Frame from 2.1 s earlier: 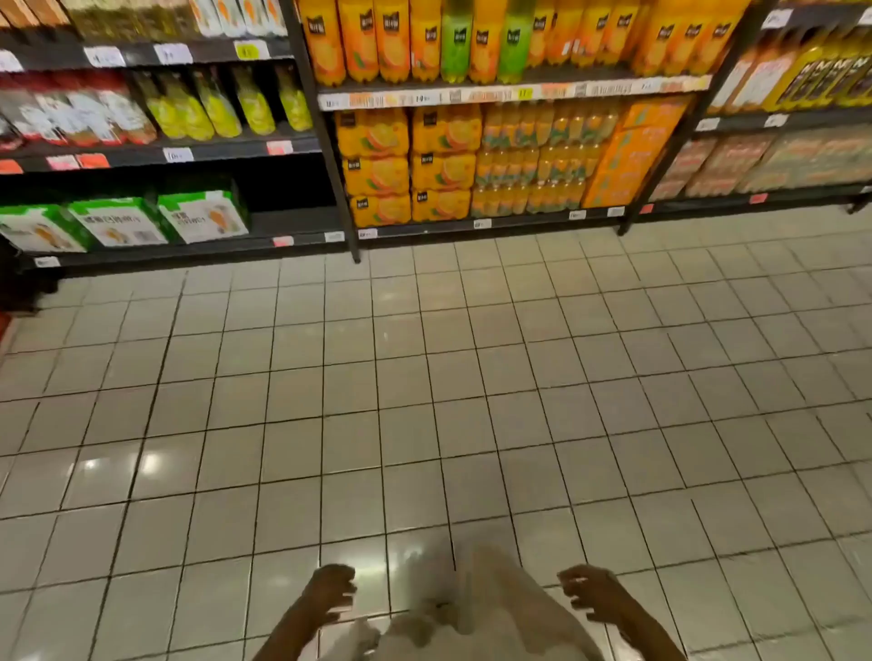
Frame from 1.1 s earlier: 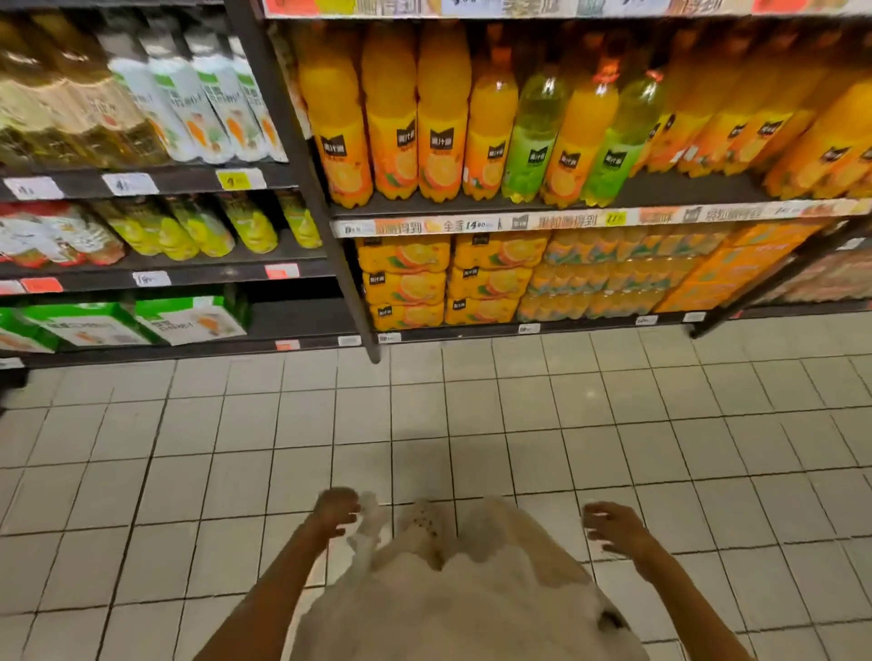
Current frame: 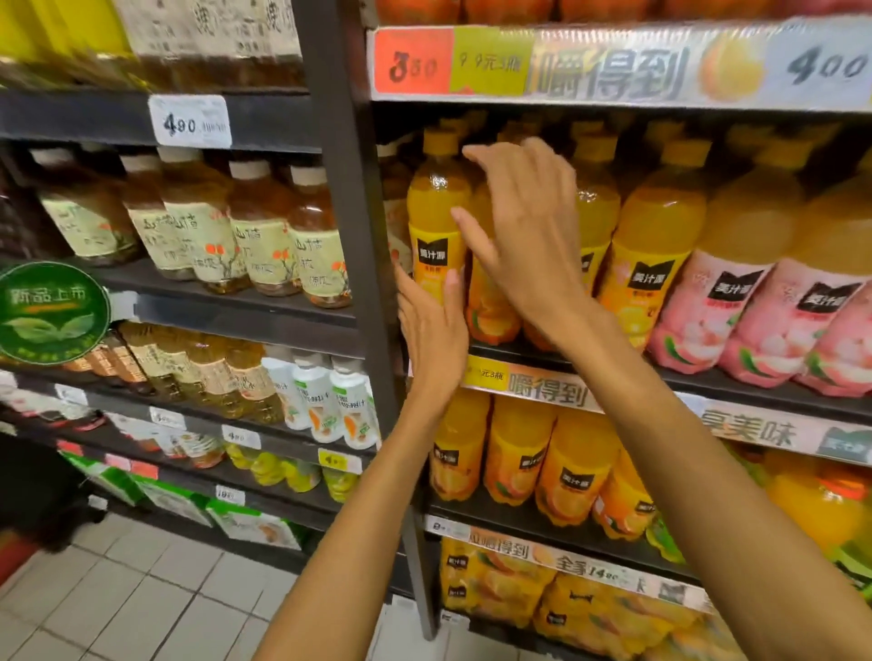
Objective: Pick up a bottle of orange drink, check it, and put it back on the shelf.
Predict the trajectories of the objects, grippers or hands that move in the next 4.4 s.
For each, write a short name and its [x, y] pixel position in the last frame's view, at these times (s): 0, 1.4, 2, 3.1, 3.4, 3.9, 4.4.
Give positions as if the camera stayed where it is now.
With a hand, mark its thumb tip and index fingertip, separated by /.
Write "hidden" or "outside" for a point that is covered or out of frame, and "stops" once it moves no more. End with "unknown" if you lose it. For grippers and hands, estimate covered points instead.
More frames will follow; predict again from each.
orange drink bottle with yellow cap: [439, 229] [455, 383] [474, 408] [461, 410] [458, 391] [467, 388] [472, 395]
left hand: [452, 267]/[391, 254] [446, 407]/[476, 397] [448, 417]/[495, 422] [470, 456]/[516, 408] [465, 451]/[506, 425] [504, 450]/[468, 393] [494, 441]/[467, 386]
right hand: [458, 203]/[476, 153] [433, 280]/[430, 276] [462, 296]/[456, 310] [429, 305]/[401, 334] [437, 272]/[415, 281] [428, 359]/[430, 305] [440, 417]/[429, 361]

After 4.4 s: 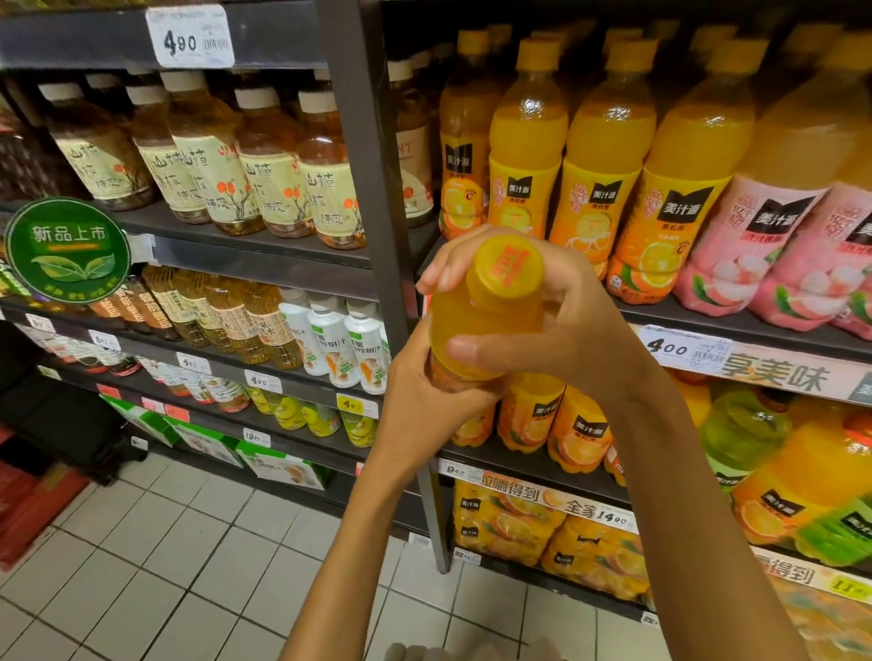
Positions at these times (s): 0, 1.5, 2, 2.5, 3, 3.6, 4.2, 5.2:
orange drink bottle with yellow cap: [484, 327] [499, 330] [503, 337] [508, 358] [511, 343] [511, 354] [503, 342] [490, 339]
left hand: [506, 376]/[480, 322] [465, 323]/[529, 349] [490, 340]/[532, 342] [480, 340]/[546, 371] [456, 347]/[521, 373] [435, 355]/[477, 416] [512, 409]/[518, 388] [436, 336]/[498, 347]
right hand: [448, 337]/[438, 280] [501, 188]/[474, 205] [496, 192]/[478, 219] [499, 214]/[494, 235] [506, 222]/[504, 222] [507, 244]/[518, 280] [525, 196]/[484, 224] [495, 205]/[463, 235]

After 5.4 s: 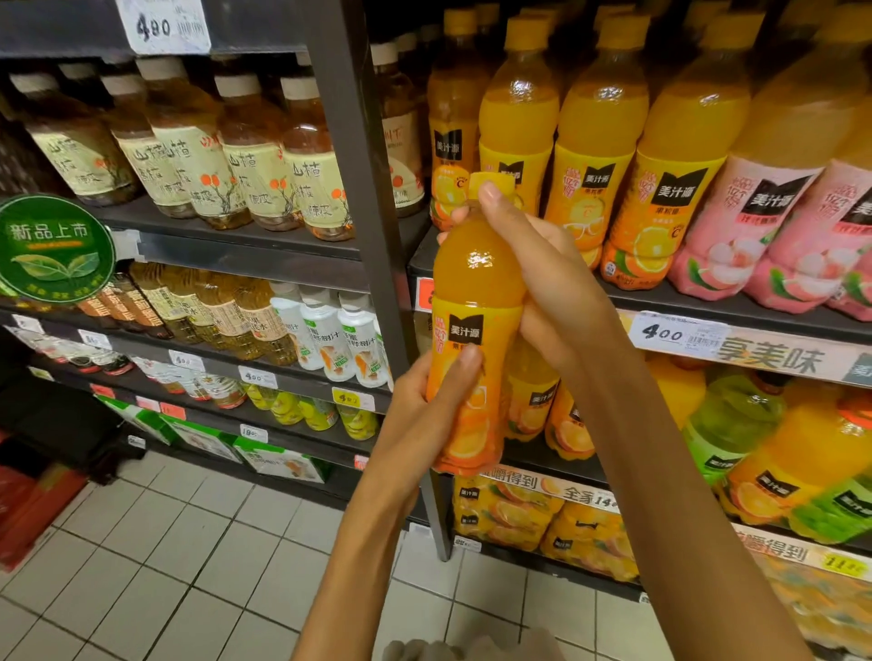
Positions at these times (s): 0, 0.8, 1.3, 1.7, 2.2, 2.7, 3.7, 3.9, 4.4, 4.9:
orange drink bottle with yellow cap: [476, 327] [498, 349] [486, 358] [489, 322] [484, 303] [497, 309] [500, 337] [490, 347] [498, 340] [494, 348]
left hand: [471, 358]/[493, 338] [491, 362]/[537, 367] [481, 372]/[523, 354] [476, 362]/[485, 350] [488, 378]/[492, 350] [519, 400]/[488, 345] [497, 420]/[495, 374] [491, 402]/[504, 382] [477, 349]/[534, 365] [503, 364]/[516, 363]
right hand: [476, 194]/[447, 219] [490, 200]/[464, 223] [468, 243]/[444, 286] [494, 194]/[480, 205] [504, 197]/[485, 187] [494, 289]/[478, 209] [535, 173]/[464, 190] [497, 194]/[449, 230] [506, 199]/[456, 215] [476, 218]/[459, 236]

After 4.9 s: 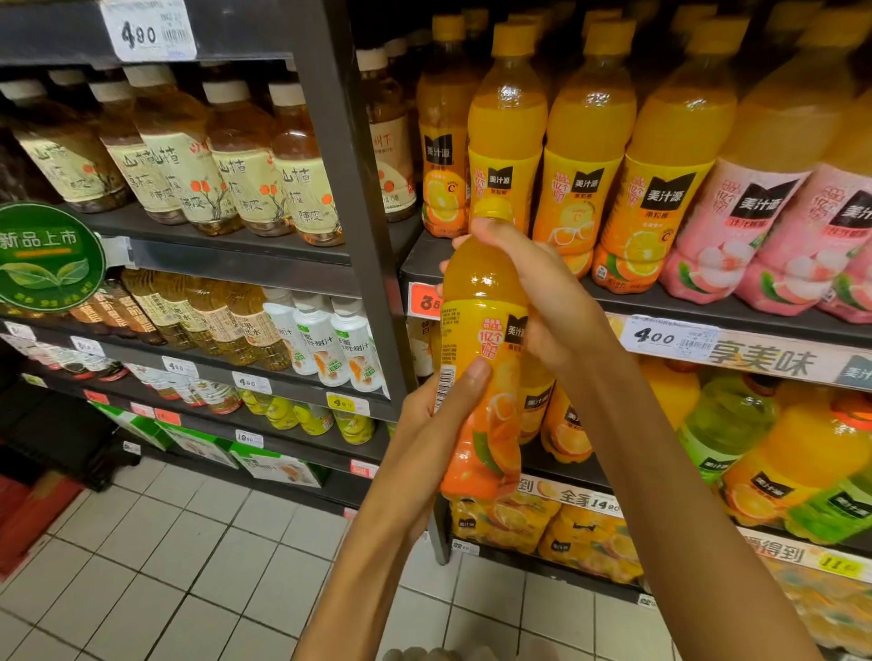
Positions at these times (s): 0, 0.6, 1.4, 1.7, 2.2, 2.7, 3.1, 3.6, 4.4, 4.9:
orange drink bottle with yellow cap: [484, 354] [477, 349] [478, 347] [485, 325] [469, 317] [495, 326] [487, 329] [474, 333] [476, 307] [450, 188]
left hand: [491, 372]/[507, 369] [443, 332]/[501, 341] [494, 366]/[521, 359] [518, 395]/[503, 349] [494, 409]/[460, 343] [500, 435]/[473, 347] [479, 385]/[492, 345] [442, 349]/[488, 342] [439, 317]/[499, 320] [480, 282]/[427, 226]
right hand: [464, 224]/[448, 242] [448, 222]/[425, 252] [459, 222]/[443, 241] [473, 207]/[463, 191] [459, 301]/[426, 219] [522, 190]/[482, 171] [499, 161]/[474, 182] [483, 153]/[441, 188] [476, 144]/[448, 165] [443, 57]/[426, 46]

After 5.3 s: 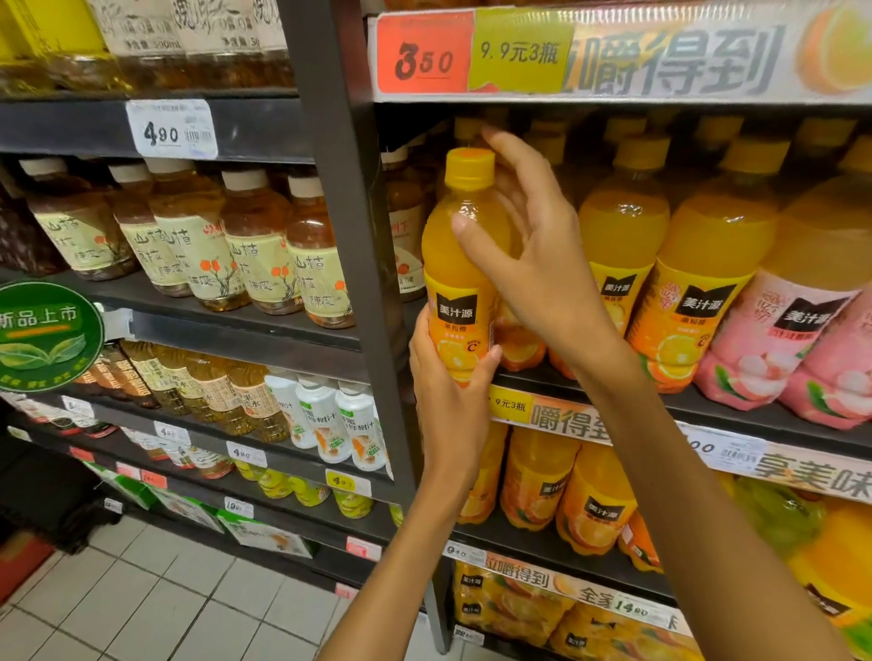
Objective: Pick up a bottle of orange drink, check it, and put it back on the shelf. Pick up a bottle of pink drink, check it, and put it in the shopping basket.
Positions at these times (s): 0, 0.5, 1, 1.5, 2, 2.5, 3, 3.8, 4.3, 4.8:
orange drink bottle with yellow cap: [467, 273] [448, 251] stops
orange drink bottle with yellow cap: [550, 290] [550, 290] [550, 290] [523, 270] [565, 355] [647, 502] [803, 608] outside [703, 625] [667, 637]
left hand: [496, 343]/[436, 298] [483, 330]/[405, 292] [467, 329]/[415, 281] [504, 357]/[452, 292] [583, 442]/[522, 356] [618, 556]/[598, 474] [695, 566]/[727, 556] [686, 579]/[802, 638] [660, 587]/[691, 577] [603, 546]/[721, 592]
right hand: [456, 218]/[486, 142] [455, 249]/[453, 152] [531, 182]/[526, 148] [488, 201]/[511, 152] [550, 215]/[541, 212] [619, 280]/[582, 313] [768, 321]/[698, 370] [737, 349]/[708, 403] [628, 354]/[599, 395] [592, 383]/[585, 418]

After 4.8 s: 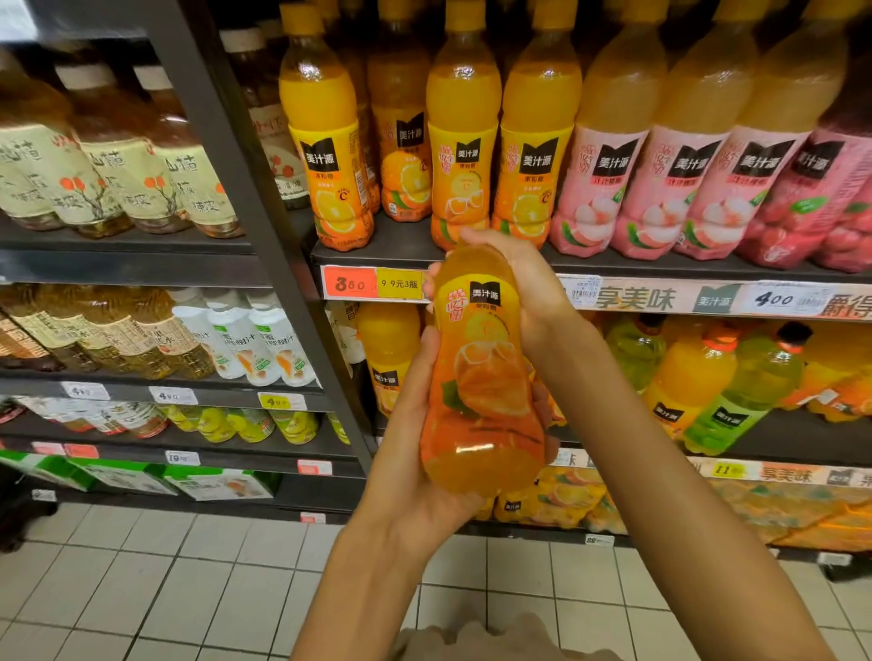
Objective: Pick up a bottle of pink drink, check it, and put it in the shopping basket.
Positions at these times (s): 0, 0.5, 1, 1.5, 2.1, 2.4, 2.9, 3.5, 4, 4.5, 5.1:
orange drink bottle with yellow cap: [481, 368] [464, 352] [439, 313] [448, 324] [446, 311] [443, 307] [450, 316] [448, 317] [451, 312] [412, 270] [429, 284]
left hand: [445, 330]/[536, 354] [431, 348]/[492, 358] [466, 384]/[440, 341] [471, 376]/[442, 337] [428, 334]/[458, 328] [414, 325]/[457, 316] [412, 319]/[457, 325] [415, 306]/[459, 306] [431, 322]/[457, 315] [445, 332]/[393, 281] [452, 352]/[417, 282]
right hand: [450, 234]/[444, 259] [435, 213]/[432, 231] [401, 211]/[401, 211] [398, 294]/[399, 268] [461, 152]/[412, 180] [432, 160]/[392, 205] [436, 154]/[401, 201] [429, 177]/[400, 209] [432, 178]/[414, 207] [394, 203]/[379, 165] [429, 212]/[405, 178]

